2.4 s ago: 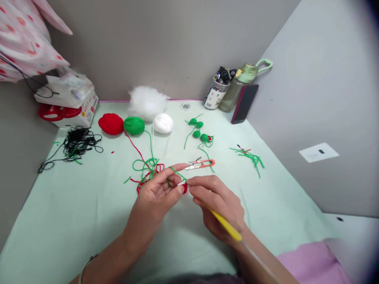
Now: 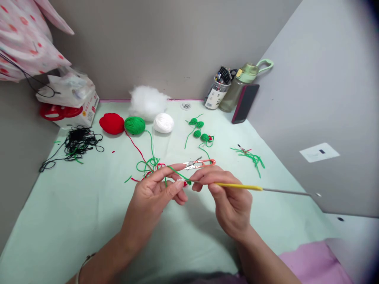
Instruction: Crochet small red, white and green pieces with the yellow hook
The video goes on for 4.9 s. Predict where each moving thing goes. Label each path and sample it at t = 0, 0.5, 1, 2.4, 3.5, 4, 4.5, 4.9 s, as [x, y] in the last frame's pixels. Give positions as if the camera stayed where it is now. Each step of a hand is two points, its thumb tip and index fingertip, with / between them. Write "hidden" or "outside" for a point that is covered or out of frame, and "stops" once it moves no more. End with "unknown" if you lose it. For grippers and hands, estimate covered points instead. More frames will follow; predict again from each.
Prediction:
yellow crochet hook: [237, 186] [239, 191] [234, 212] [233, 188] [224, 230] [227, 183] [231, 173] [224, 173]
small red, white and green crochet piece: [186, 184] [187, 185] [185, 185] [185, 194] [186, 188] [190, 193] [179, 187] [186, 185]
left hand: [186, 176]/[185, 167] [186, 177]/[184, 164] [187, 179]/[183, 166] [175, 179]/[188, 171] [188, 181]/[191, 164] [190, 185]/[190, 167] [186, 178]/[188, 167] [188, 182]/[183, 165]
right hand: [210, 183]/[198, 187] [208, 188]/[196, 190] [204, 194]/[190, 195] [206, 188]/[194, 193] [195, 199]/[181, 197] [205, 181]/[195, 182] [210, 175]/[200, 176] [203, 175]/[195, 174]

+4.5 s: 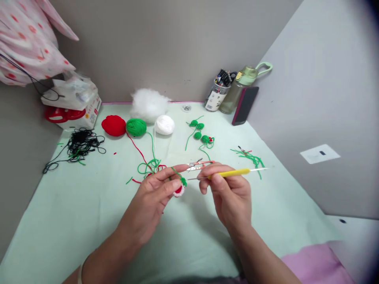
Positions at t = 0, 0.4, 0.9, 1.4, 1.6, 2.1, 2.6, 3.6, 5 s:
yellow crochet hook: [230, 174] [223, 174] [224, 198] [185, 231] [176, 226] [169, 230] [175, 228] [168, 232] [171, 246]
small red, white and green crochet piece: [179, 188] [186, 186] [186, 189] [172, 194] [167, 201] [160, 209] [158, 213] [144, 222] [148, 231]
orange thread snips: [200, 165] [200, 165] [200, 165] [200, 165] [200, 165] [200, 165] [200, 165] [174, 215] [172, 230]
left hand: [186, 179]/[188, 168] [188, 183]/[183, 167] [187, 180]/[184, 166] [175, 183]/[171, 176] [171, 188]/[167, 181] [168, 196]/[164, 190] [163, 197]/[160, 193] [145, 208]/[141, 205] [150, 215]/[145, 213]
right hand: [210, 176]/[200, 177] [203, 176]/[195, 175] [195, 186]/[186, 182] [190, 203]/[169, 202] [186, 200]/[168, 189] [169, 204]/[157, 197] [177, 190]/[171, 198] [174, 212]/[168, 228] [168, 225]/[173, 239]

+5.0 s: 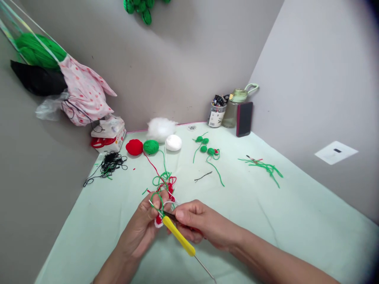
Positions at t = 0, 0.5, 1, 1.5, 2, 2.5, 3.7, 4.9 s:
yellow crochet hook: [179, 236] [177, 234] [177, 236] [180, 237] [180, 238] [183, 246] [181, 242] [112, 210]
small red, white and green crochet piece: [159, 221] [158, 219] [157, 219] [160, 221] [160, 221] [162, 227] [161, 225] [89, 204]
orange thread snips: [179, 221] [180, 219] [178, 218] [180, 219] [192, 207] [198, 185] [179, 221] [160, 192]
left hand: [160, 204]/[157, 209] [157, 204]/[155, 208] [156, 201]/[154, 207] [161, 205]/[157, 209] [162, 205]/[158, 210] [164, 210]/[160, 217] [161, 207]/[158, 216] [84, 192]/[86, 190]
right hand: [174, 211]/[182, 234] [176, 210]/[186, 231] [175, 211]/[181, 232] [175, 212]/[184, 231] [184, 194]/[176, 211] [184, 188]/[189, 193] [175, 214]/[181, 234] [159, 213]/[157, 201]

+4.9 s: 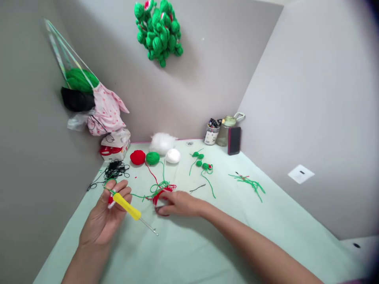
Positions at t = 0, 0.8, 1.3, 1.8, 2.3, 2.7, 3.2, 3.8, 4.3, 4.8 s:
yellow crochet hook: [127, 207] [136, 204] [175, 203] [132, 191] [149, 183] [197, 170] [199, 177] [202, 188] [204, 171] [208, 167]
small red, white and green crochet piece: [111, 200] [120, 193] [169, 192] [120, 186] [133, 178] [179, 175] [182, 180] [183, 182] stops
orange thread snips: [160, 200] [190, 222] stops
tangle of red and green yarn: [162, 191] [162, 191] [162, 191] [112, 176] [113, 187] stops
left hand: [113, 189]/[108, 190] [125, 176]/[122, 184] [175, 189]/[171, 188] [127, 178]/[122, 182] [134, 169]/[132, 169] [178, 172]/[176, 169] [181, 172]/[180, 169] [181, 172]/[178, 167] stops
right hand: [159, 217]/[157, 207] [171, 168]/[167, 167] [170, 161]/[166, 162] [187, 139]/[188, 141] [175, 167]/[170, 158] [185, 169]/[178, 169] [183, 174]/[182, 172] [188, 181]/[181, 173] [192, 173]/[187, 171] [198, 170]/[191, 173]

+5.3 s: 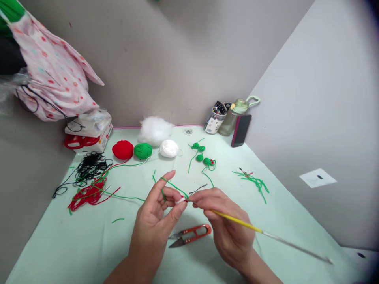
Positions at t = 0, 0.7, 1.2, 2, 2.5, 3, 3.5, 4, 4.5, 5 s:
yellow crochet hook: [236, 220] [236, 216] [227, 216] [224, 222] [225, 194] [232, 193] [235, 211] [235, 199] [237, 198] [220, 195]
left hand: [186, 195]/[173, 172] [185, 194]/[171, 170] [186, 194]/[180, 177] [185, 195]/[184, 179] [187, 195]/[186, 181] [186, 197]/[186, 181] [186, 195]/[186, 181] [183, 193]/[182, 177] [184, 192]/[185, 180] [189, 195]/[178, 172]
right hand: [206, 209]/[192, 211] [205, 206]/[194, 206] [200, 206]/[190, 201] [199, 205]/[190, 201] [205, 192]/[196, 194] [213, 194]/[201, 199] [208, 205]/[195, 205] [209, 197]/[198, 197] [208, 197]/[197, 196] [201, 197]/[194, 197]

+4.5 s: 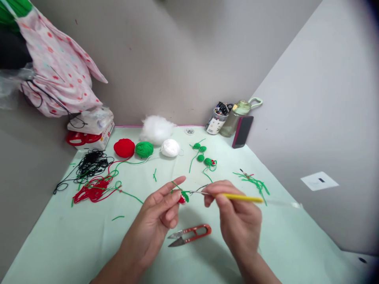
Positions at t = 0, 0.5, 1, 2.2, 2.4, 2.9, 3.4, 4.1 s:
yellow crochet hook: [240, 198] [223, 194] [231, 188] [232, 195] [230, 198] [239, 193] [230, 197] [232, 192]
small red, white and green crochet piece: [183, 198] [192, 204] [191, 206] [190, 203] [191, 202] [188, 206] [194, 211] [189, 205]
left hand: [187, 191]/[187, 179] [192, 194]/[180, 171] [191, 197]/[183, 175] [192, 196]/[191, 187] [190, 196]/[187, 185] [190, 197]/[186, 197] [195, 200]/[187, 182] [188, 198]/[180, 176]
right hand: [210, 196]/[200, 195] [204, 196]/[197, 196] [214, 191]/[205, 197] [209, 191]/[201, 192] [206, 192]/[197, 193] [218, 191]/[208, 194] [207, 198]/[197, 201] [213, 194]/[204, 198]

